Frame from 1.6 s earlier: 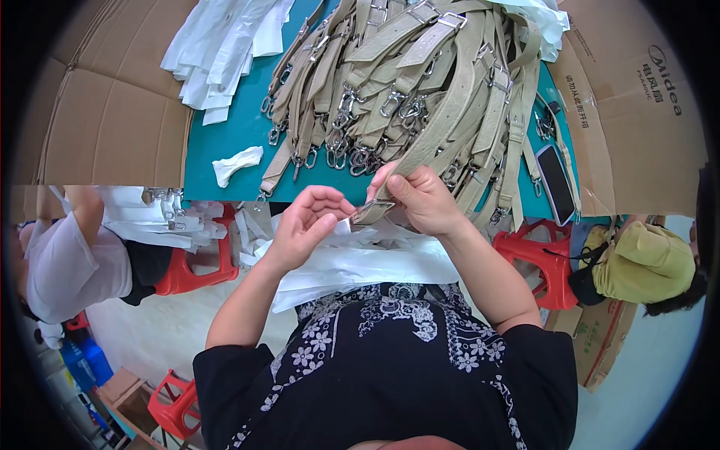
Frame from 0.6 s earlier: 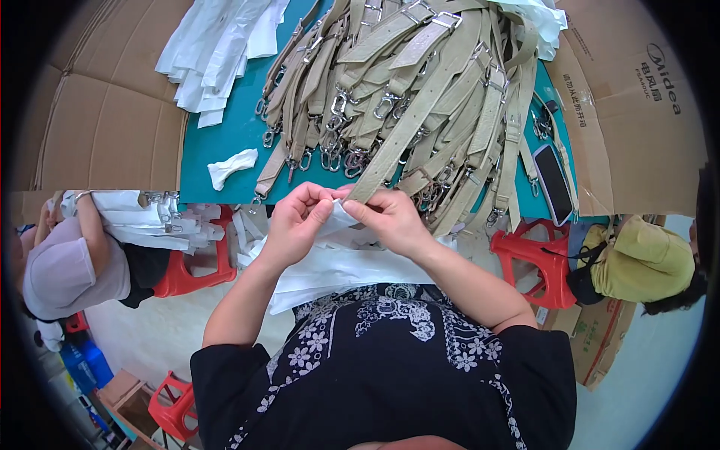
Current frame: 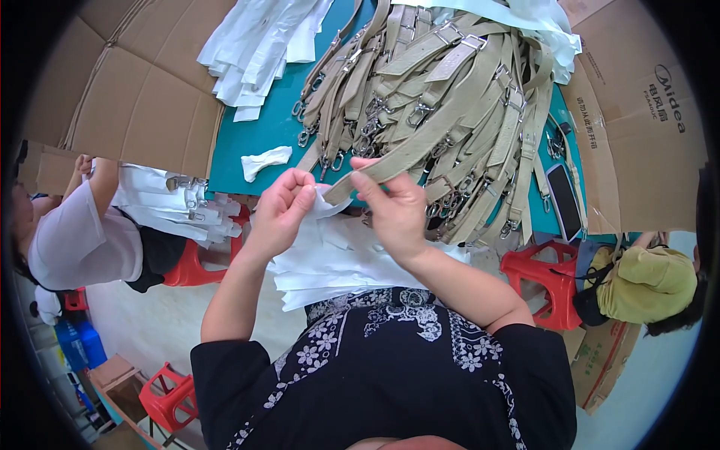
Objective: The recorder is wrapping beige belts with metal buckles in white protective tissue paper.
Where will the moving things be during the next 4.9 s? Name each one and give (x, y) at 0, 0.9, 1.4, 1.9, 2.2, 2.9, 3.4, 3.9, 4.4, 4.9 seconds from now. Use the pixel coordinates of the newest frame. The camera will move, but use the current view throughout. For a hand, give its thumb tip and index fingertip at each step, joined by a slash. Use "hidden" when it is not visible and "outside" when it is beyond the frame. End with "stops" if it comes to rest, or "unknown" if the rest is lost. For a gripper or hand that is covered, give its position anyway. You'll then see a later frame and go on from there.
beige belt with metal buckle: (425, 141) (406, 148) (410, 169) (412, 172) (376, 174) (409, 199) (385, 195) (373, 208) (372, 220) (387, 221)
white tissue paper sleeve: (324, 207) (313, 230) (297, 219) (292, 233) (268, 240) (298, 231) (309, 244) (336, 229) (337, 235) (354, 246)
left hand: (315, 189)/(315, 192) (316, 196)/(318, 198) (282, 212)/(287, 208) (295, 222)/(300, 218) (273, 217)/(277, 213) (294, 219)/(295, 217) (305, 234)/(305, 230) (323, 216)/(325, 213) (325, 221)/(326, 218) (344, 230)/(345, 225)
right hand: (355, 181)/(353, 167) (348, 196)/(340, 183) (366, 196)/(359, 188) (409, 184)/(409, 181) (371, 183)/(373, 174) (386, 214)/(385, 206) (345, 243)/(340, 228) (386, 203)/(380, 188) (359, 220)/(359, 218) (370, 220)/(376, 225)

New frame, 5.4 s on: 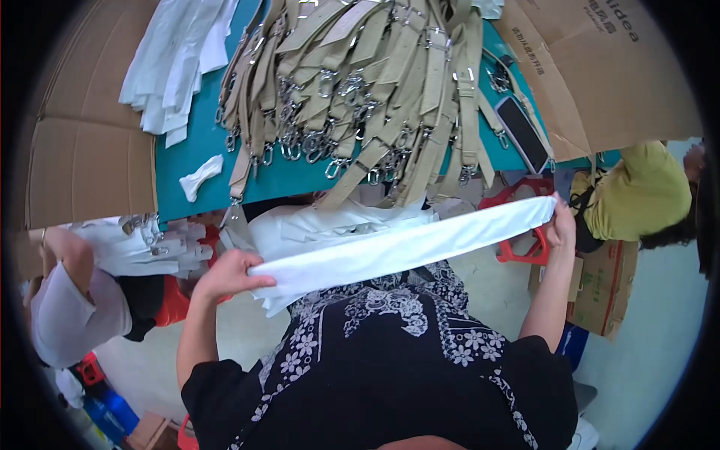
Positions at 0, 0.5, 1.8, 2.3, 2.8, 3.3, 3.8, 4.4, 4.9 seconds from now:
white tissue paper sleeve: (399, 250) (361, 264) stops
beige belt with metal buckle: hidden hidden outside (485, 86) (498, 123) (493, 131) (493, 87) (439, 103) (492, 78)
white tissue paper sleeve: hidden hidden hidden (363, 220) (347, 222) (361, 232) (264, 219) (304, 225) (328, 230)
left hand: (276, 284)/(264, 275) (251, 214)/(248, 210) (295, 100)/(302, 98) (437, 215)/(445, 194) (420, 232)/(408, 206) (322, 252)/(312, 211) (96, 344)/(74, 323) (365, 248)/(364, 223) (309, 236)/(306, 224)
right hand: (552, 195)/(549, 196) (455, 221)/(453, 218) unknown

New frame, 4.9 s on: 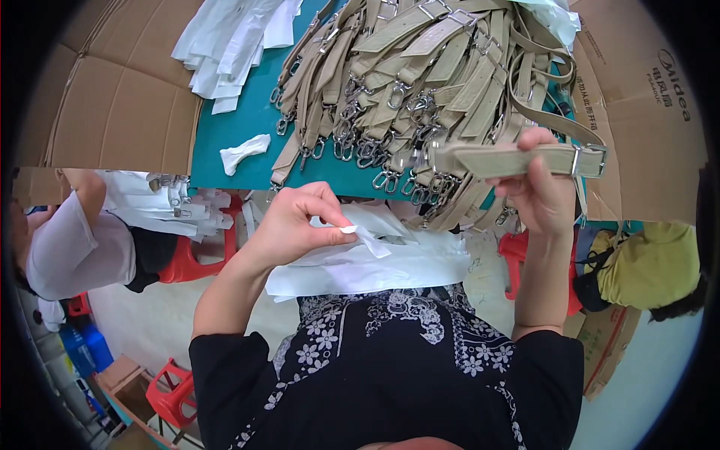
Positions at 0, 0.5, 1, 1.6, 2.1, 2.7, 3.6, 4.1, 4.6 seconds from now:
beige belt with metal buckle: (562, 141) (548, 164) (502, 162) (455, 140) (432, 144) (447, 138) (434, 184) (401, 187) (412, 205)
white tissue paper sleeve: (366, 240) (375, 229) (371, 223) (353, 220) (334, 224) (326, 193) (322, 203) (309, 221) (294, 231)
left hand: (346, 242)/(346, 229) (356, 234)/(351, 223) (367, 212)/(375, 206) (347, 203)/(357, 200) (334, 206)/(345, 205) (315, 178)/(325, 181) (313, 182)/(324, 181) (306, 202)/(314, 199) (305, 217)/(305, 211)
right hand: (539, 149)/(514, 133) (470, 200)/(468, 179) (394, 211)/(390, 201) (386, 187)/(355, 176) (373, 185)/(354, 170) (423, 135)/(398, 127) (352, 201)/(340, 176) (358, 192)/(338, 172) (448, 175)/(416, 145)

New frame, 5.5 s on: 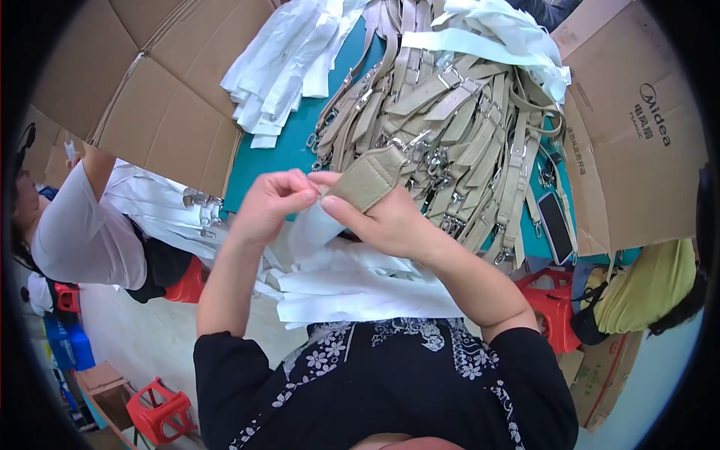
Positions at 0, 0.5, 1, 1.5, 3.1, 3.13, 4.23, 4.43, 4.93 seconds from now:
beige belt with metal buckle: (367, 180) (353, 200) (416, 214) (546, 309) hidden hidden hidden hidden hidden
white tissue paper sleeve: (314, 231) (318, 230) (366, 242) (415, 311) (412, 304) stops
beige belt with metal buckle: hidden hidden hidden (465, 134) (481, 140) (481, 141) (489, 149) stops
white tissue paper sleeve: hidden hidden hidden hidden (368, 264) (368, 264) (368, 269) (362, 285) (278, 272)
left hand: (314, 195)/(312, 197) (328, 202)/(327, 201) (344, 265)/(365, 214) (323, 317)/(313, 312) (445, 276)/(445, 269) (442, 279)/(442, 273) (352, 265)/(347, 263) (353, 278)/(349, 285) (125, 242)/(130, 237)
right hand: (330, 205)/(321, 179) (355, 206)/(356, 196) (401, 226)/(405, 221) (541, 305)/(539, 305) (481, 145)/(481, 158) (481, 146)/(481, 159) (391, 278)/(392, 256) (371, 293)/(362, 281) (410, 292)/(408, 283)

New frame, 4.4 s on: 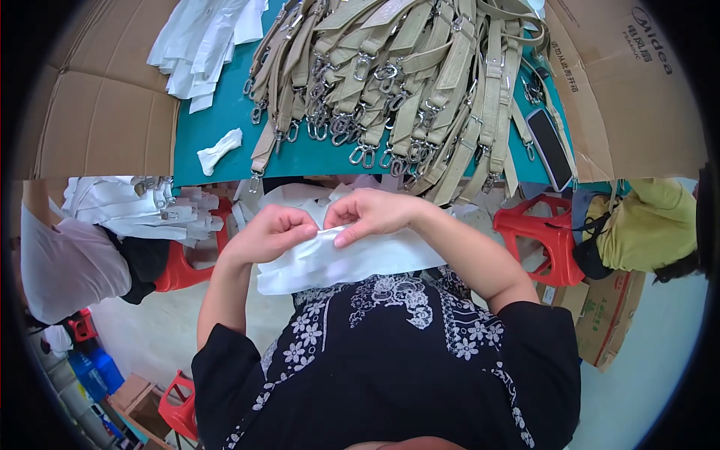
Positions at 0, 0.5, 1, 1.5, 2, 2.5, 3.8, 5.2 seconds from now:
beige belt with metal buckle: (456, 56) (456, 56) (456, 56) (460, 41) (473, 83) (465, 80) (446, 75) (417, 55)
white tissue paper sleeve: (328, 237) (237, 241) (324, 250) (348, 214) (363, 207) (369, 210) (366, 208) (344, 189)
left hand: (314, 232)/(312, 240) (93, 255)/(97, 249) (347, 234)/(341, 211) (366, 197)/(363, 194) (367, 182)/(366, 189) (378, 198)/(377, 192) (385, 209)/(352, 197) (340, 142)/(344, 152)
right hand: (337, 246)/(328, 232) (387, 237)/(384, 225) (352, 224)/(350, 216) (458, 65)/(466, 75) (469, 106)/(460, 115) (453, 114)/(442, 119) (430, 114)/(417, 114) (364, 147)/(354, 158)

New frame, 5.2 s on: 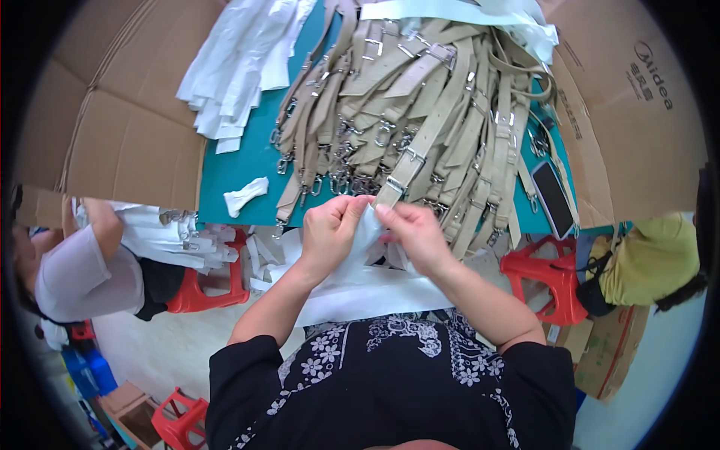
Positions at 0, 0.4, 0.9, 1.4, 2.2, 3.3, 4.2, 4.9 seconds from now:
beige belt with metal buckle: (433, 124) (426, 126) (411, 146) (409, 141) (434, 139) (405, 139) (357, 146) (364, 143)
white tissue paper sleeve: (362, 242) (350, 231) (353, 243) (357, 247) (359, 246) (340, 231) (251, 229) (286, 234)
left hand: (361, 200)/(363, 208) (346, 200)/(347, 212) (349, 208)/(348, 220) (343, 211)/(342, 228) (359, 212)/(358, 216) (338, 207)/(339, 211) (239, 193)/(238, 203) (276, 215)/(279, 216)
right hand: (382, 205)/(372, 214) (400, 170)/(384, 177) (370, 212)/(370, 224) (365, 208)/(377, 227) (402, 223)/(388, 212) (364, 207)/(363, 211) (369, 129)/(335, 128) (332, 189)/(332, 185)

